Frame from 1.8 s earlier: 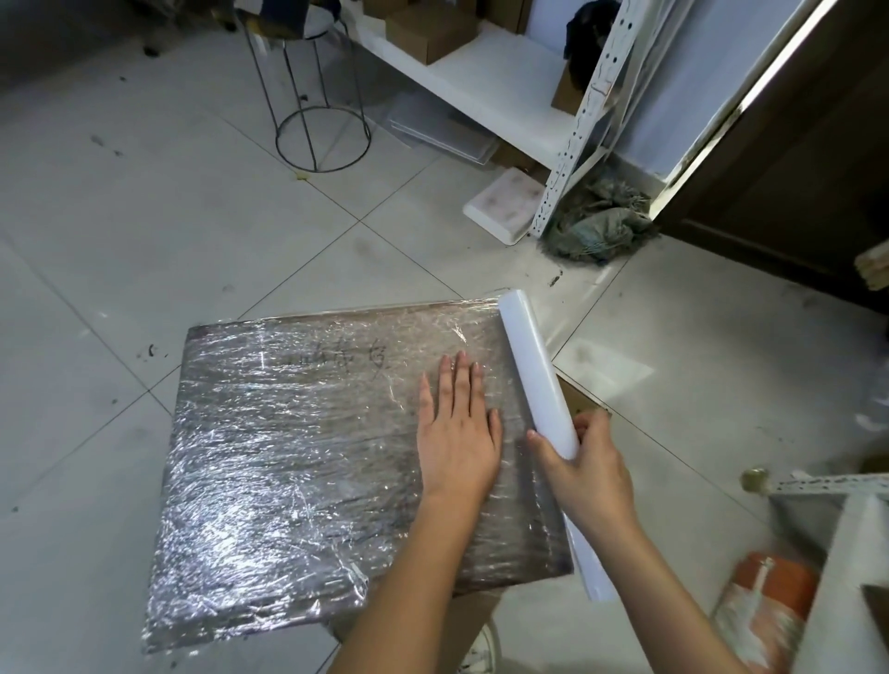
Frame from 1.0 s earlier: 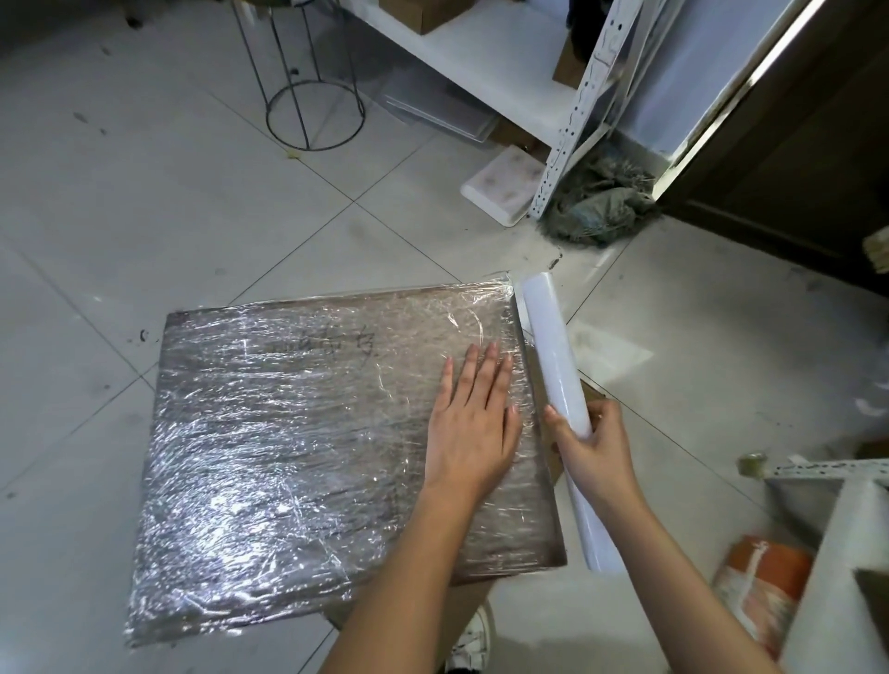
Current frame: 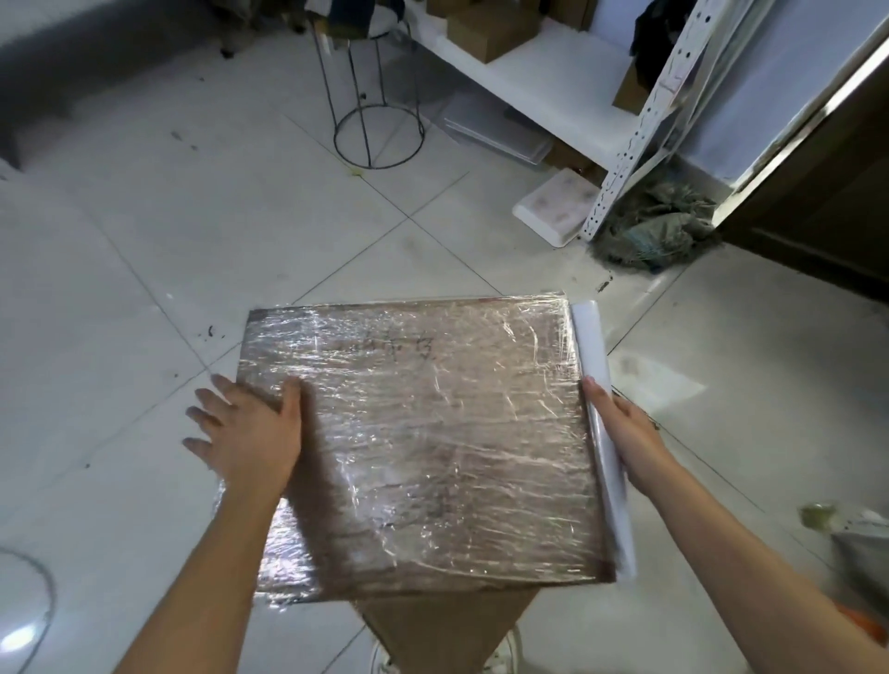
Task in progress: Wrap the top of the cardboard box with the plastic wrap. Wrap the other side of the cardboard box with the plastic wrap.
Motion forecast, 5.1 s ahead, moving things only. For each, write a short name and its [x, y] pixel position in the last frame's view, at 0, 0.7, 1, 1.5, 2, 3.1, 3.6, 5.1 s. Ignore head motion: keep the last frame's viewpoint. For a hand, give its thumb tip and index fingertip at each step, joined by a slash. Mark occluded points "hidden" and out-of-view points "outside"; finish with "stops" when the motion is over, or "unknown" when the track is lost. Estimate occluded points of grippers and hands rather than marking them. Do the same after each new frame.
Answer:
cardboard box wrapped in plastic film: [424, 445] [411, 453] [408, 483] [412, 518] [458, 502] [475, 491] [593, 414] [564, 578]
roll of plastic wrap: [606, 438] [634, 440] [646, 495] [653, 533] [686, 517] [708, 436] [724, 356] [640, 369]
left hand: [293, 381]/[215, 381] [209, 423]/[205, 437] [213, 470]/[204, 480] [660, 468]/[584, 365] [657, 413]/[573, 339] [593, 351]/[463, 322] [575, 345]/[460, 319] [535, 530]/[381, 568]
right hand: [588, 376]/[578, 395] [618, 394]/[600, 398] [628, 464]/[601, 442] [655, 523]/[610, 471] [661, 468]/[646, 467] [649, 413]/[639, 382] [669, 362]/[616, 296] [603, 432]/[574, 385]

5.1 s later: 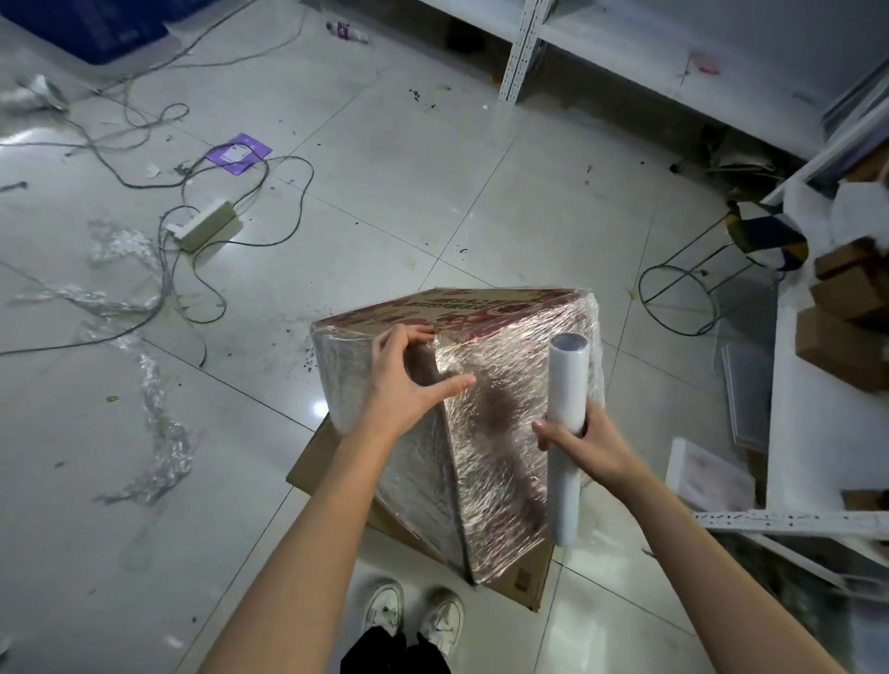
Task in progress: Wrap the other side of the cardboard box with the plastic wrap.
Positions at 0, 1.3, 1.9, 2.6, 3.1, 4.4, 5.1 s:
cardboard box wrapped in plastic film: [458, 410] [444, 406] [497, 418] [500, 419] [487, 419] [479, 422] [520, 428]
roll of plastic wrap: [564, 442] [536, 423] [553, 426] [548, 424] [532, 429] [532, 437] [554, 452]
left hand: [477, 380]/[437, 337] [436, 368]/[427, 366] [442, 365]/[437, 369] [432, 382]/[428, 386] [419, 391]/[414, 398] [486, 414]/[468, 365] [496, 430]/[484, 383]
right hand: [523, 424]/[540, 420] [501, 376]/[521, 382] [525, 395]/[531, 401] [512, 375]/[538, 383] [496, 377]/[530, 390] [511, 424]/[538, 400] [530, 430]/[532, 386]

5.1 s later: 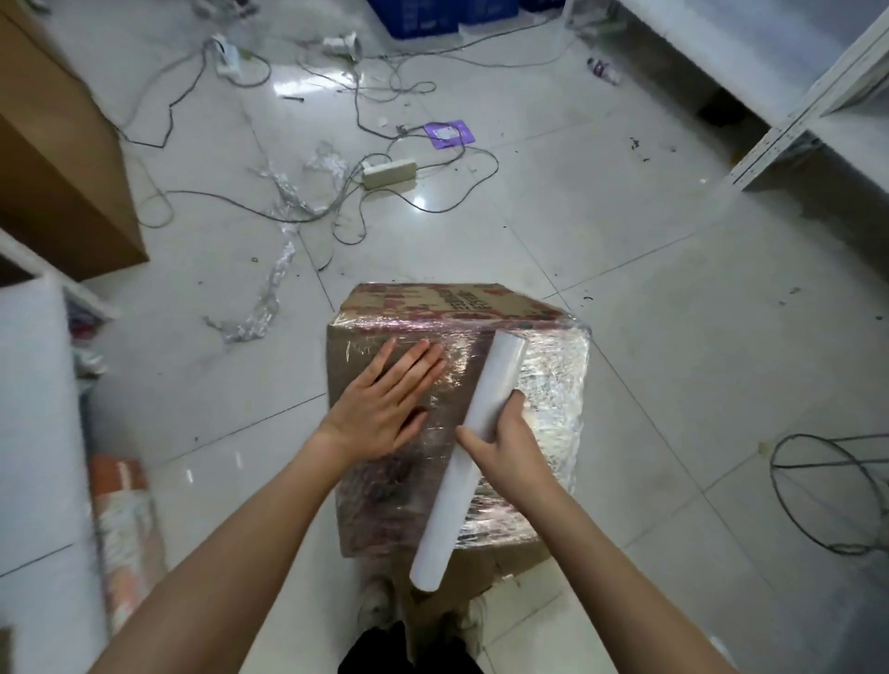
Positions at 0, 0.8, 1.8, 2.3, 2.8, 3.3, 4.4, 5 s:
roll of plastic wrap: [467, 460] [460, 466] [480, 494] [515, 468] [542, 459] [551, 442] [580, 443] [579, 429]
left hand: [429, 404]/[442, 352] [427, 412]/[439, 358] [429, 428]/[441, 377] [431, 415]/[441, 363] [432, 405]/[442, 352] [428, 401]/[437, 345] [469, 375]/[465, 317] [516, 377]/[512, 324]
right hand: [454, 420]/[493, 390] [430, 468]/[477, 405] [462, 495]/[470, 453] [484, 475]/[514, 456] [512, 453]/[531, 452] [537, 439]/[556, 446] [552, 441]/[584, 445] [545, 429]/[584, 432]

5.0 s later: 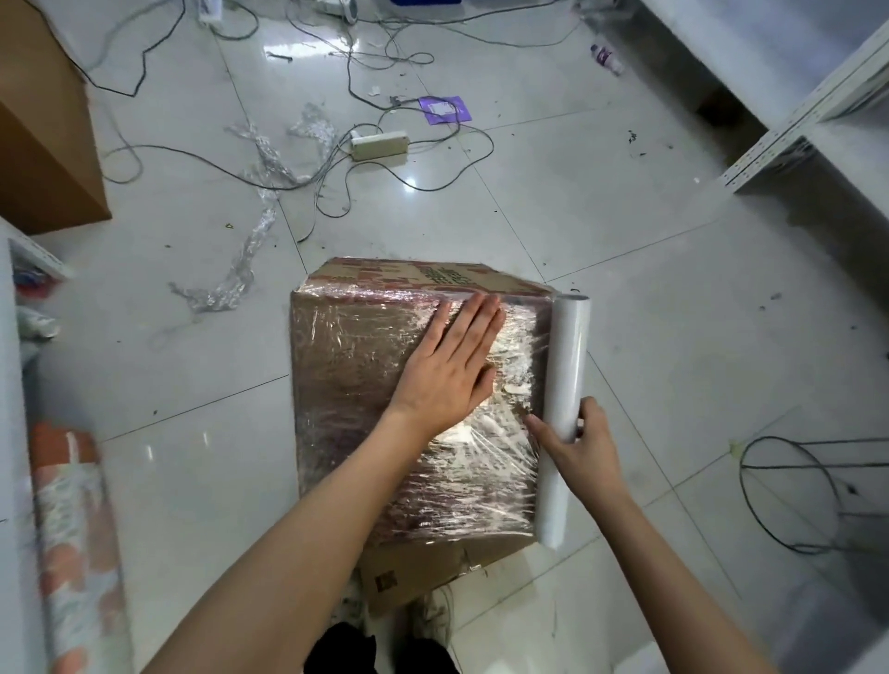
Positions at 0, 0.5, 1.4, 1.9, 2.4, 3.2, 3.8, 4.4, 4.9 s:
cardboard box wrapped in plastic film: [428, 403] [429, 409] [426, 394] [418, 389] [423, 391] [424, 397] [433, 401] [447, 398] [439, 388]
roll of plastic wrap: [561, 420] [564, 433] [559, 395] [557, 387] [560, 397] [580, 411] [592, 396] [570, 388] [568, 375]
left hand: [499, 360]/[497, 302] [520, 399]/[521, 346] [438, 423]/[410, 368] [442, 461]/[429, 411] [483, 483]/[485, 432] [479, 426]/[477, 375] [480, 427]/[471, 379] [560, 408]/[546, 358] [551, 435]/[536, 392]
right hand: [526, 418]/[566, 423] [529, 430]/[560, 420] [524, 387]/[549, 375] [523, 380]/[544, 367] [523, 393]/[556, 388] [535, 412]/[553, 404] [585, 368]/[577, 399] [571, 365]/[552, 383] [572, 355]/[547, 372]

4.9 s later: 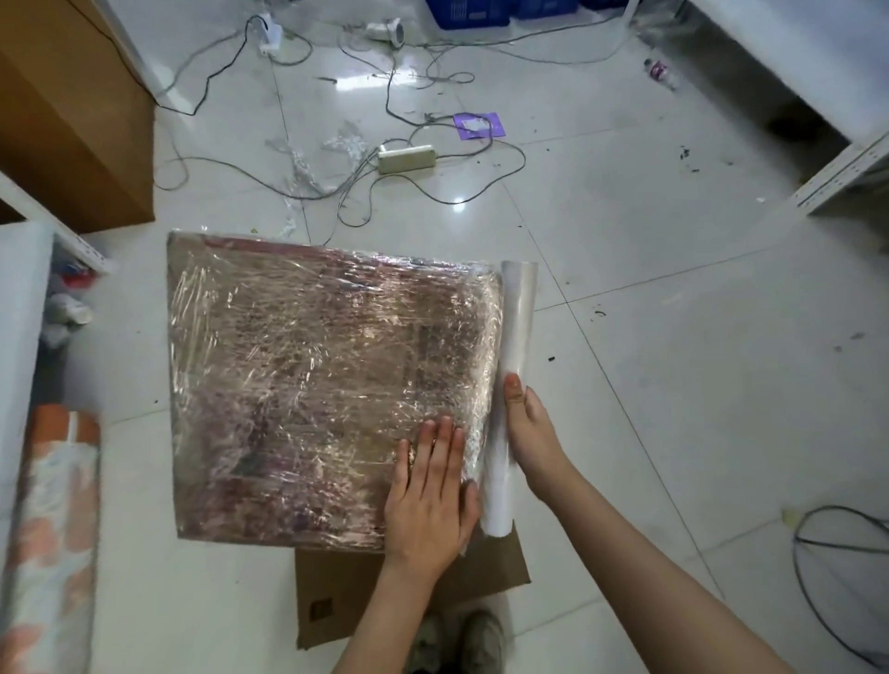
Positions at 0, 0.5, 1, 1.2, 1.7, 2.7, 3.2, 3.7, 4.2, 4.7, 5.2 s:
cardboard box wrapped in plastic film: [331, 396] [321, 403] [324, 403] [319, 402] [356, 401] [396, 381] [342, 421] [341, 432] [368, 369] [361, 394] [368, 446]
roll of plastic wrap: [508, 397] [502, 407] [526, 426] [526, 430] [522, 416] [499, 358] [438, 398] [402, 420] [380, 392] [391, 451] [395, 513]
left hand: [467, 468]/[450, 413] [500, 415]/[487, 350] [508, 339]/[487, 271] [509, 348]/[470, 269] [499, 341]/[429, 288] [407, 311]/[310, 296] [306, 385]/[185, 386] [280, 442]/[162, 447] [248, 426]/[132, 515] [267, 526]/[181, 600] [288, 639]/[232, 672]
right hand: [507, 373]/[490, 393] [502, 382]/[476, 397] [494, 406]/[520, 405] [509, 401]/[501, 417] [505, 396]/[495, 392] [463, 345]/[463, 344] [385, 421]/[411, 373] [370, 435]/[369, 417] [343, 415]/[338, 404] [371, 498]/[348, 465] [373, 559]/[350, 532]

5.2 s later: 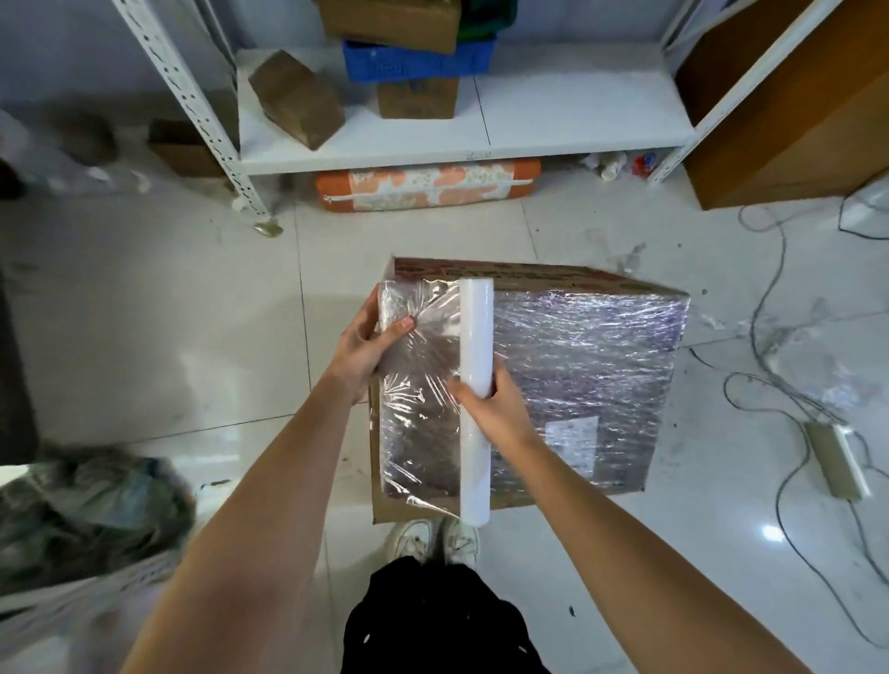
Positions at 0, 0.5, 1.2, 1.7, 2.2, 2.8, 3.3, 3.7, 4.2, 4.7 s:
roll of plastic wrap: [475, 400] [484, 423] [498, 407] [514, 405] [514, 415] [514, 404] [519, 409] [525, 409] [533, 390] [548, 389]
left hand: [415, 323]/[394, 292] [439, 381]/[426, 332] [438, 356]/[422, 308] [448, 344]/[437, 299] [474, 330]/[461, 292] [430, 294]/[404, 281] [501, 314]/[483, 285] [463, 392]/[455, 343] [457, 374]/[450, 329] [472, 392]/[460, 344]
right hand: [447, 381]/[466, 365] [442, 414]/[473, 385] [466, 392]/[497, 376] [483, 386]/[499, 383] [489, 384]/[504, 392] [492, 372]/[504, 386] [494, 375]/[505, 387] [496, 381]/[512, 378] [502, 386]/[519, 377] [544, 372]/[550, 361]

